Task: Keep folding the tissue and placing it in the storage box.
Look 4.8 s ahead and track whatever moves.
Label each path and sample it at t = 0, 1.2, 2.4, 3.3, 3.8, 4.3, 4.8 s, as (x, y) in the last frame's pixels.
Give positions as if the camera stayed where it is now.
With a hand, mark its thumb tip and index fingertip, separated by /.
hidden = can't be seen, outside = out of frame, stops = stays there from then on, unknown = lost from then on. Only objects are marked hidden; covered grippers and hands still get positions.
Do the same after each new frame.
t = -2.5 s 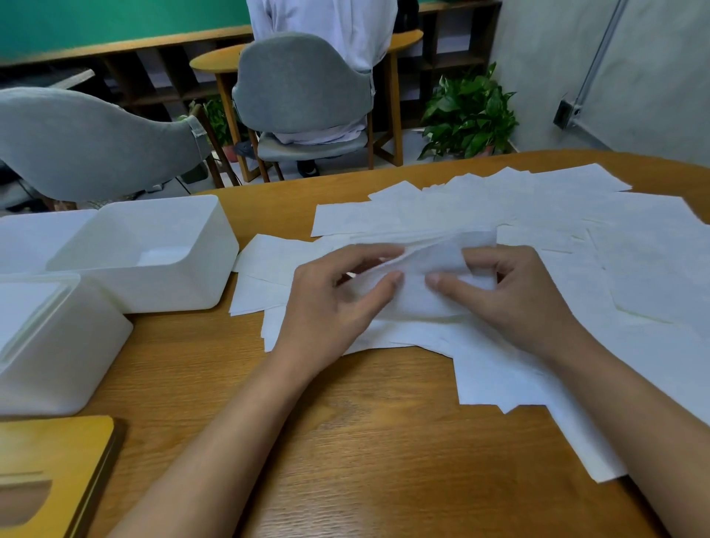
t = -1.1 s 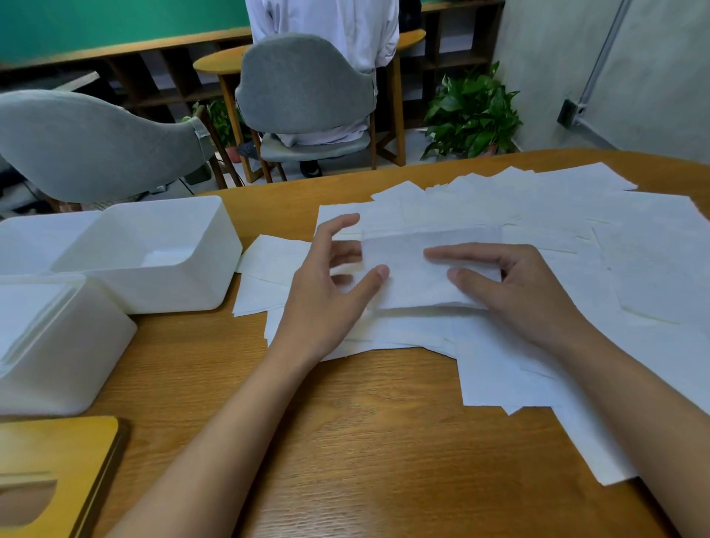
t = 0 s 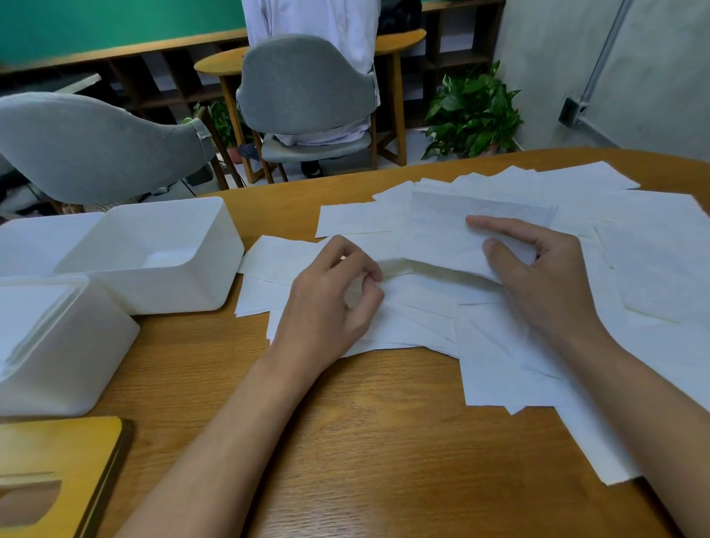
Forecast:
stack of white tissues: (472, 233) (423, 279) (442, 260) (440, 243) (433, 270) (414, 293) (424, 275)
white tissue: (280, 260) (280, 260) (282, 257) (409, 316) (408, 271) (414, 293) (424, 275)
left hand: (369, 277)/(374, 274) (398, 266)/(393, 256) (321, 271)/(316, 252) (395, 306)/(416, 306) (385, 264)/(370, 217) (396, 276)/(380, 219) (391, 255)/(372, 219)
right hand: (491, 241)/(470, 217) (434, 268)/(425, 257) (462, 268)/(435, 262) (430, 289)/(429, 231) (448, 263)/(445, 262) (428, 289)/(417, 233) (437, 266)/(467, 177)

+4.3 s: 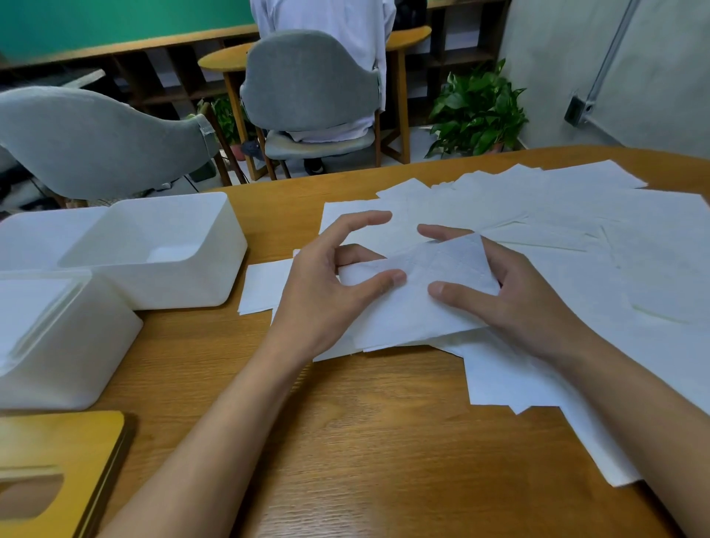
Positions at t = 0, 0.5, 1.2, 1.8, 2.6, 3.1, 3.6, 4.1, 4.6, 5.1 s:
stack of white tissues: (419, 291) (430, 272) (454, 253) (465, 239) (427, 279) (422, 282) (428, 270) (410, 283) (435, 271) (451, 257)
white tissue: (419, 291) (429, 272) (454, 253) (465, 238) hidden hidden hidden hidden hidden hidden
left hand: (401, 273)/(386, 215) (396, 251)/(377, 216) (371, 283)/(357, 249) (339, 262)/(347, 254) (389, 263)/(395, 241) (396, 265)/(393, 240) (402, 242)/(383, 211) (385, 255)/(376, 243) (363, 258)/(347, 232) (344, 269)/(349, 258)
right hand: (433, 286)/(423, 230) (443, 263)/(475, 173) (472, 260)/(456, 231) (486, 246)/(470, 217) (465, 242)/(443, 284) (440, 271)/(428, 229) (442, 262)/(481, 169) (434, 291)/(406, 258) (451, 272)/(433, 253) (468, 257)/(449, 242)

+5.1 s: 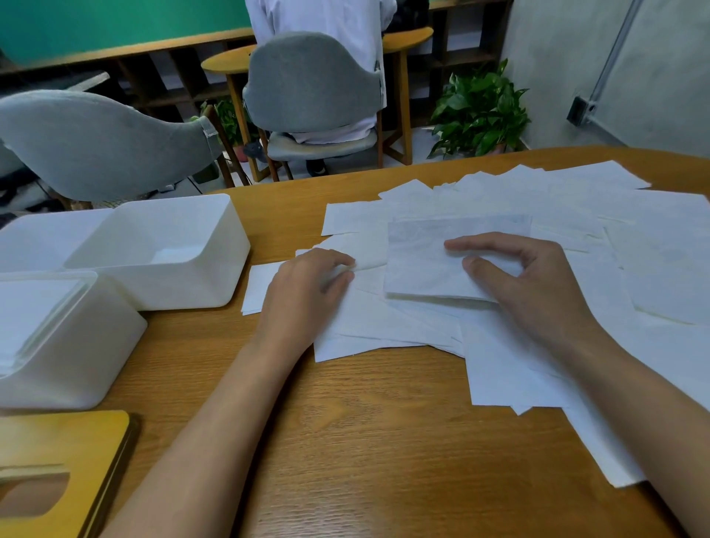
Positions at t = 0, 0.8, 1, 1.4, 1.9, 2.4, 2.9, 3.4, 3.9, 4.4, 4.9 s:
stack of white tissues: (453, 258) (483, 238) (431, 273) (428, 272) (433, 270) (426, 270) (428, 270) (435, 265) (433, 267) (439, 261) (429, 278)
white tissue: (259, 288) (259, 288) (259, 288) (259, 288) (259, 288) (259, 288) (259, 288) (259, 288) (292, 262) (334, 240) (402, 297)
left hand: (347, 270)/(351, 259) (347, 251)/(365, 261) (379, 254)/(383, 238) (390, 254)/(376, 229) (390, 252)/(364, 220) (387, 263)/(375, 215) (380, 265)/(371, 209) (312, 268)/(320, 232) (309, 268)/(305, 248) (313, 232)/(319, 225) (407, 276)/(404, 243)
right hand: (470, 258)/(450, 243) (488, 245)/(467, 225) (465, 240)/(435, 251) (443, 271)/(446, 202) (451, 257)/(463, 187) (458, 246)/(486, 171) (450, 277)/(431, 257) (455, 274)/(434, 264) (453, 276)/(432, 271) (455, 271)/(434, 249) (435, 271)/(420, 270)

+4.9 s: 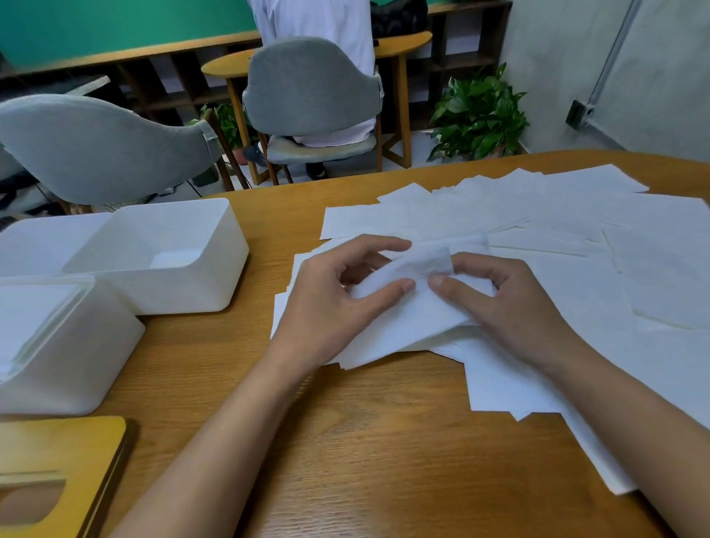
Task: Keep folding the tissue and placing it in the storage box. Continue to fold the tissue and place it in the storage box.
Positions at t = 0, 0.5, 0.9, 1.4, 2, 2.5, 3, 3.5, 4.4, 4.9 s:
stack of white tissues: (427, 283) (407, 305) (427, 265) (423, 273) (340, 250) (135, 209) (151, 247) (165, 255) stops
stack of white tissues: hidden hidden hidden hidden hidden hidden hidden hidden (372, 286) (389, 280)
white tissue: (397, 307) (394, 311) (423, 262) hidden hidden hidden hidden hidden hidden hidden
left hand: (405, 280)/(402, 248) (405, 273)/(394, 232) (397, 264)/(360, 213) (410, 290)/(385, 228) (320, 234)/(285, 173) (108, 208)/(111, 189) (132, 249)/(133, 233) (150, 215)/(158, 206) (382, 295)/(373, 260) (354, 299)/(373, 260)
right hand: (434, 276)/(419, 275) (420, 299)/(438, 202) (449, 281)/(496, 180) (425, 293)/(472, 192) (380, 264)/(365, 235) (178, 216)/(195, 181) (175, 258)/(187, 225) (187, 218)/(193, 190) (388, 303)/(384, 267) (391, 314)/(397, 257)

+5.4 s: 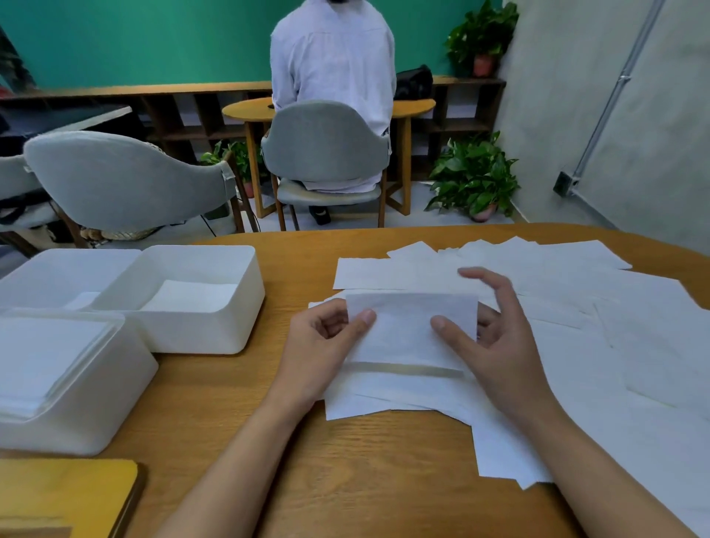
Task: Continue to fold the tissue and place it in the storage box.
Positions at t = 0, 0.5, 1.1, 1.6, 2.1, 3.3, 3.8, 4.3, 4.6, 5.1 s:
stack of white tissues: (410, 329) (435, 317) (459, 310) (453, 301) (415, 341) (405, 341) (424, 326) (447, 313) (439, 305) (409, 341)
left hand: (369, 311)/(368, 323) (372, 329)/(377, 311) (381, 344)/(389, 340) (339, 294)/(347, 293) (365, 313)/(373, 304) (393, 320)/(384, 285) (382, 329)/(369, 277) (418, 371)/(425, 361) (380, 321)/(393, 316) (376, 317)/(379, 300)
right hand: (437, 322)/(456, 277) (454, 321)/(444, 309) (470, 312)/(458, 301) (448, 311)/(443, 295) (422, 337)/(414, 319) (428, 326)/(426, 294) (449, 327)/(431, 315) (467, 315)/(448, 302) (450, 306)/(434, 308) (426, 330)/(423, 324)

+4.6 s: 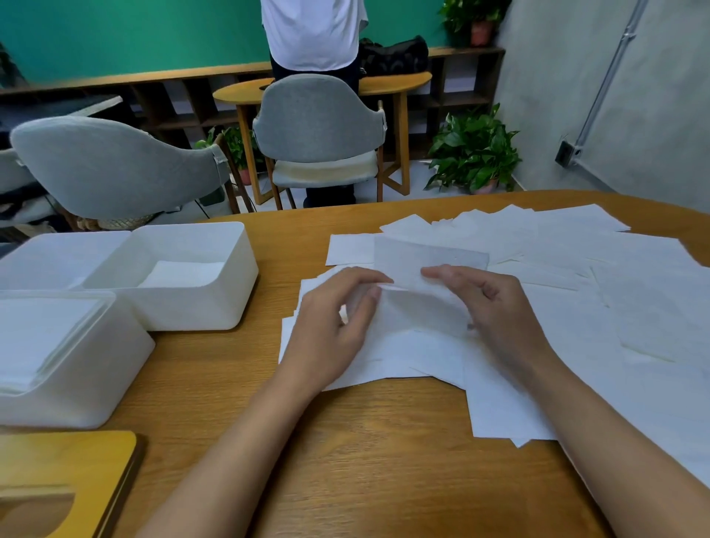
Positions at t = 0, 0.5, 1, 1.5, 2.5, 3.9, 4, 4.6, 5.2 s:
stack of white tissues: (428, 270) (399, 306) (429, 288) (430, 287) (405, 299) (417, 278) (405, 283) (391, 309) (403, 308)
left hand: (370, 289)/(383, 283) (366, 284)/(368, 267) (400, 352)/(395, 333) (399, 338)/(402, 336) (369, 292)/(362, 267) (364, 318)/(367, 315) (370, 313)/(373, 311) (378, 298)/(370, 263) (373, 286)/(366, 259)
right hand: (438, 268)/(425, 274) (416, 295)/(413, 289) (463, 293)/(429, 288) (453, 287)/(430, 279) (421, 292)/(426, 245) (430, 303)/(416, 269) (413, 321)/(402, 276) (411, 309)/(401, 280) (421, 293)/(443, 233)

